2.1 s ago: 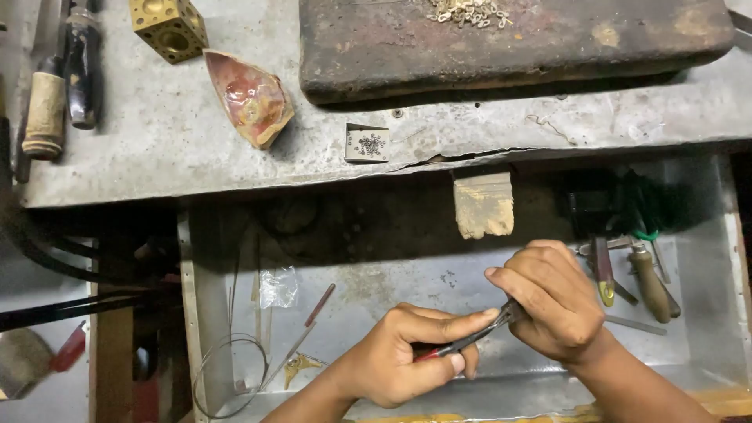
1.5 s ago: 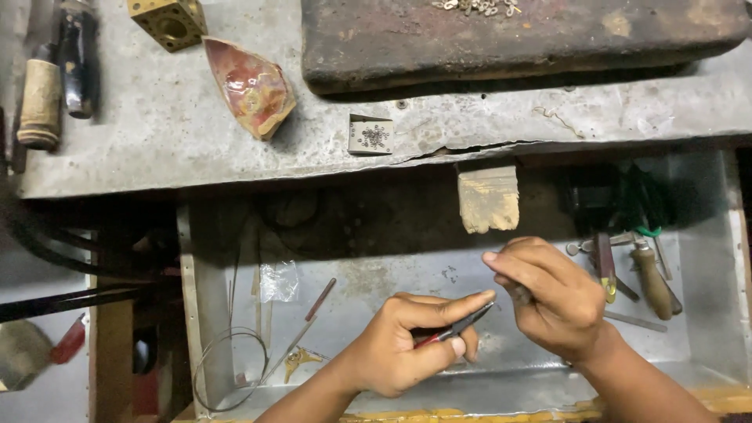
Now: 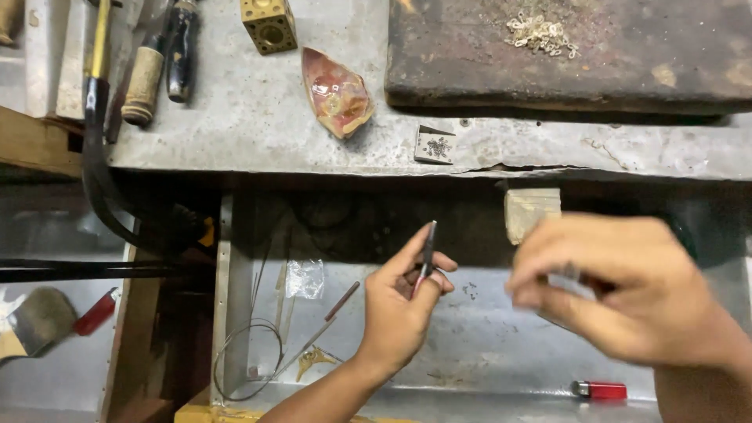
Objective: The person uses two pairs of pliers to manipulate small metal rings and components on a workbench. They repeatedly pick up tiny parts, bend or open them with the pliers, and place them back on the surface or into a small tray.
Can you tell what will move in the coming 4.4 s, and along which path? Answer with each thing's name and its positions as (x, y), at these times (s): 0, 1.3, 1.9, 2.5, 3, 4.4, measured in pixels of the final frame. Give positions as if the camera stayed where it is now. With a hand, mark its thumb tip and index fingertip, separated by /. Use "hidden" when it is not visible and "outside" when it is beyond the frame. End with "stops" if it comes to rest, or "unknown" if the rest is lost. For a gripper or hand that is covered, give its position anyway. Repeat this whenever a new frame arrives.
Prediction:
red and black handled pliers: (427, 258) (486, 288) (507, 299) (506, 299) (490, 321) (509, 313)
dark pointed pliers with red handles: (578, 275) (556, 279) (566, 286) (564, 292) (569, 292) (530, 309)
left hand: (439, 277)/(432, 224) (465, 293)/(488, 268) (482, 300)/(507, 289) (482, 303)/(506, 288) (494, 332)/(514, 293) (470, 319)/(511, 301)
right hand: (511, 302)/(518, 300) (523, 283)/(521, 282) (529, 294)/(524, 293) (528, 293)/(523, 293) (530, 301)/(525, 297) (551, 293)/(516, 275)

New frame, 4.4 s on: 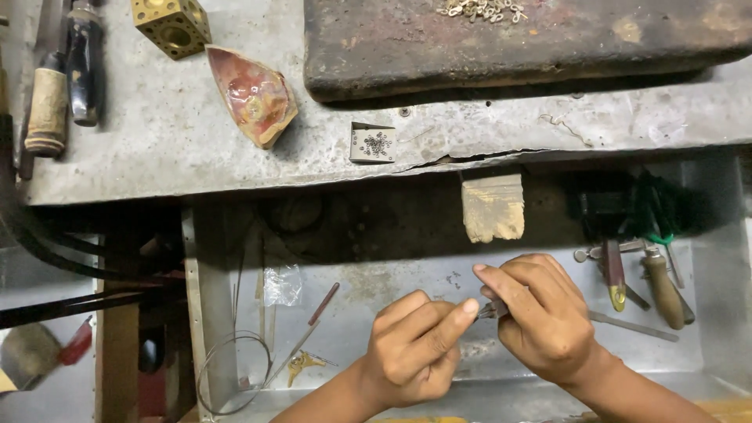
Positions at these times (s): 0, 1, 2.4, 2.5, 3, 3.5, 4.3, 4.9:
red and black handled pliers: (472, 315) (460, 331) (460, 336) (457, 332) (447, 314) (417, 295) (376, 261) (381, 259)
dark pointed pliers with red handles: (501, 305) (510, 301) (517, 297) (527, 288) (560, 288) (381, 130) (502, 333) (461, 291)
left hand: (437, 321)/(469, 305) (455, 335)/(482, 301) (469, 350)/(495, 301) (465, 340)/(489, 294) (446, 321)/(472, 275) (419, 308)/(436, 249) (392, 271)/(375, 218) (394, 262)/(375, 217)
right hand: (523, 284)/(482, 270) (503, 270)/(484, 264) (533, 264)/(497, 261) (503, 268)/(497, 252) (515, 282)/(514, 277) (410, 132)/(386, 124) (462, 351)/(466, 352) (474, 297)/(461, 282)

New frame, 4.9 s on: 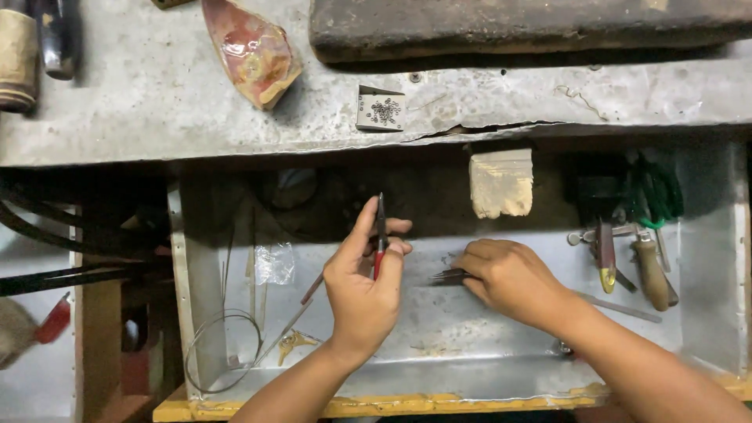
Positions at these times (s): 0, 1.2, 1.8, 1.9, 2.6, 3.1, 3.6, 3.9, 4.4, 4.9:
red and black handled pliers: (381, 240) (394, 244) (485, 280) (485, 280) (468, 295) (468, 303) (469, 305) (470, 295) (477, 311) (483, 323)
dark pointed pliers with red handles: (456, 275) (456, 259) (546, 264) (546, 264) (547, 268) (549, 273) (548, 275) (505, 282) (497, 298) (499, 310)
left hand: (395, 243)/(376, 196) (404, 251)/(396, 201) (457, 284)/(479, 272) (456, 284)/(479, 272) (444, 302)/(482, 272) (449, 308)/(484, 278) (445, 310)/(487, 281) (440, 307)/(479, 282) (448, 311)/(483, 297) (458, 317)/(483, 311)
right hand: (469, 281)/(456, 265) (465, 270)/(470, 257) (505, 273)/(501, 269) (505, 273)/(498, 270) (502, 281)/(502, 270) (509, 280)/(499, 277) (505, 283)/(497, 275) (496, 271)/(481, 261) (515, 273)/(481, 267) (503, 279)/(480, 276)

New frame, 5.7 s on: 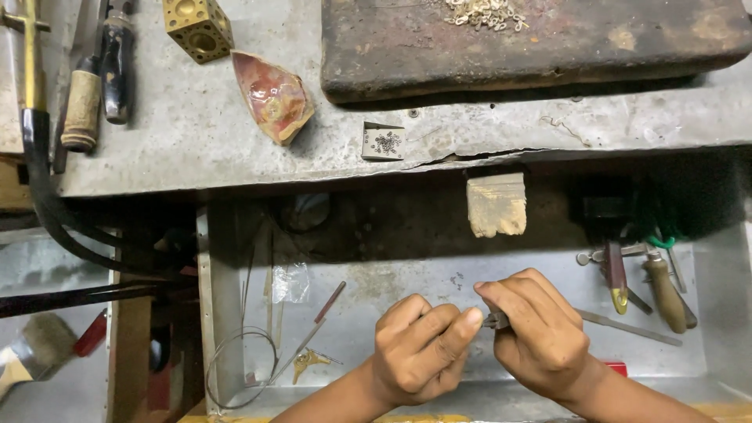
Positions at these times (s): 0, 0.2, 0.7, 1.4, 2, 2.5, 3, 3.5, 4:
red and black handled pliers: (482, 323) (482, 321) (473, 339) (476, 344) (462, 329) (428, 292) (412, 281) (390, 259) (391, 259)
dark pointed pliers with red handles: (499, 318) (500, 315) (520, 299) (523, 305) (551, 311) (501, 192) (485, 166) (476, 281) (459, 293)
left hand: (457, 325)/(476, 313) (449, 323)/(478, 310) (475, 349)/(501, 306) (474, 358)/(503, 313) (461, 339)/(494, 293) (430, 308)/(448, 250) (419, 293)/(426, 237) (400, 271)/(390, 221) (402, 271)/(390, 221)
right hand: (520, 299)/(482, 290) (522, 298)/(483, 287) (514, 274)/(492, 268) (515, 281)/(501, 270) (506, 305)/(499, 295) (501, 170)/(476, 179) (423, 153)/(437, 170) (483, 289)/(474, 278) (472, 300)/(468, 285)

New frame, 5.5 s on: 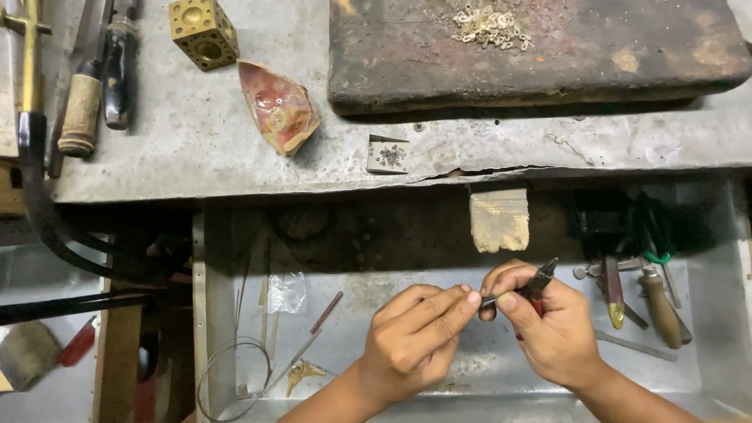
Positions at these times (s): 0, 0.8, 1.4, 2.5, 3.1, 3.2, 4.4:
red and black handled pliers: (477, 304) (478, 313) (476, 322) (464, 341) (475, 348) (475, 354) (476, 392)
dark pointed pliers with red handles: (537, 287) (537, 290) (502, 309) (515, 302) (525, 315) (525, 322) (532, 356)
left hand: (454, 307)/(477, 298) (444, 325)/(480, 301) (443, 327)/(475, 312) (469, 348)/(491, 308) (477, 372)/(504, 323) (475, 385)/(507, 330) (461, 415)/(508, 375)
right hand: (505, 297)/(495, 296) (504, 300)/(498, 295) (512, 282)/(484, 271) (529, 276)/(495, 272) (536, 278)/(503, 276) (531, 288)/(502, 284) (519, 324)/(499, 315)

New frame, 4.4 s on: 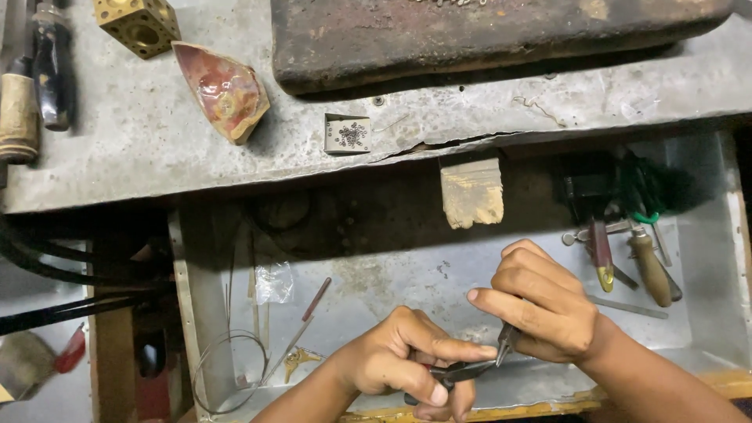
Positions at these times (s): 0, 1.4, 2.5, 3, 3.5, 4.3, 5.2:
red and black handled pliers: (456, 372) (458, 346) (418, 278) (377, 253) (377, 251) (379, 248) (450, 267)
dark pointed pliers with red handles: (509, 334) (508, 308) (367, 130) (502, 315) (448, 280) (470, 255) (523, 246)
left hand: (441, 396)/(488, 353) (460, 354)/(488, 322) (418, 299)/(434, 241) (387, 259)/(370, 208) (392, 255)/(388, 225) (395, 258)/(400, 247) (421, 282)/(447, 257)
right hand: (495, 302)/(474, 294) (492, 286)/(482, 276) (409, 132)/(381, 122) (455, 329)/(463, 329) (461, 283)/(465, 280) (478, 265)/(468, 247) (488, 258)/(486, 254)

